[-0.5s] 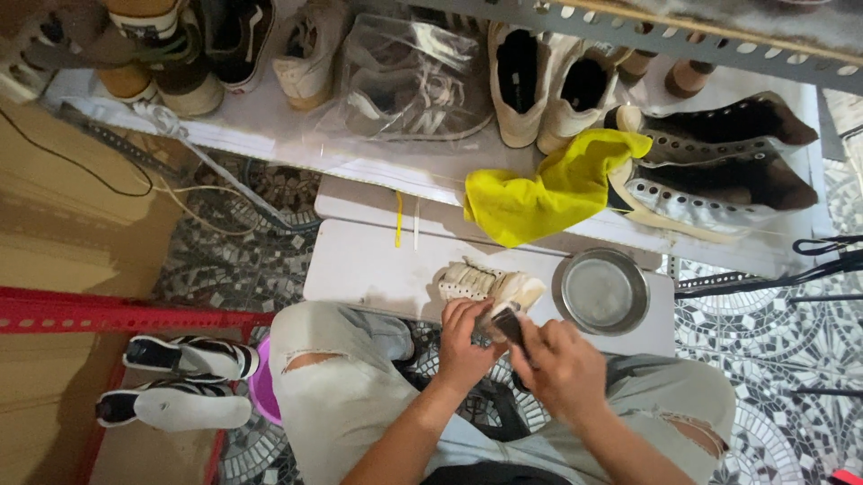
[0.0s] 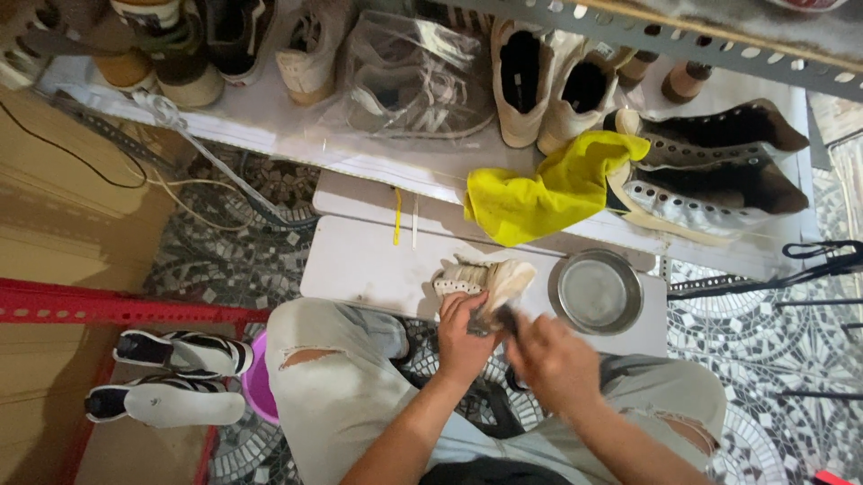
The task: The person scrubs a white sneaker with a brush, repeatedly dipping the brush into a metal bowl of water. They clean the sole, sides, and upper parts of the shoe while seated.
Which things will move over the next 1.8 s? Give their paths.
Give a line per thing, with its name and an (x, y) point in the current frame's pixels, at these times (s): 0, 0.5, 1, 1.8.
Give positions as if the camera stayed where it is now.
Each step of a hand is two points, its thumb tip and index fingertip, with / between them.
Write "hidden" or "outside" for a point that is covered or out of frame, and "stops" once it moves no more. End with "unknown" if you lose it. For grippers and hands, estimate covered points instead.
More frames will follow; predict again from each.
small white sneaker: (491, 287) (487, 287) (486, 281) (472, 293)
black scrubbing brush: (508, 321) (523, 306) (493, 315) (524, 308)
left hand: (507, 323)/(485, 296) (497, 328)/(481, 300) (497, 317)/(479, 299) (458, 310)/(456, 292)
right hand: (508, 343)/(517, 313) (522, 322)/(534, 300) (498, 337)/(502, 313) (536, 312)/(522, 294)

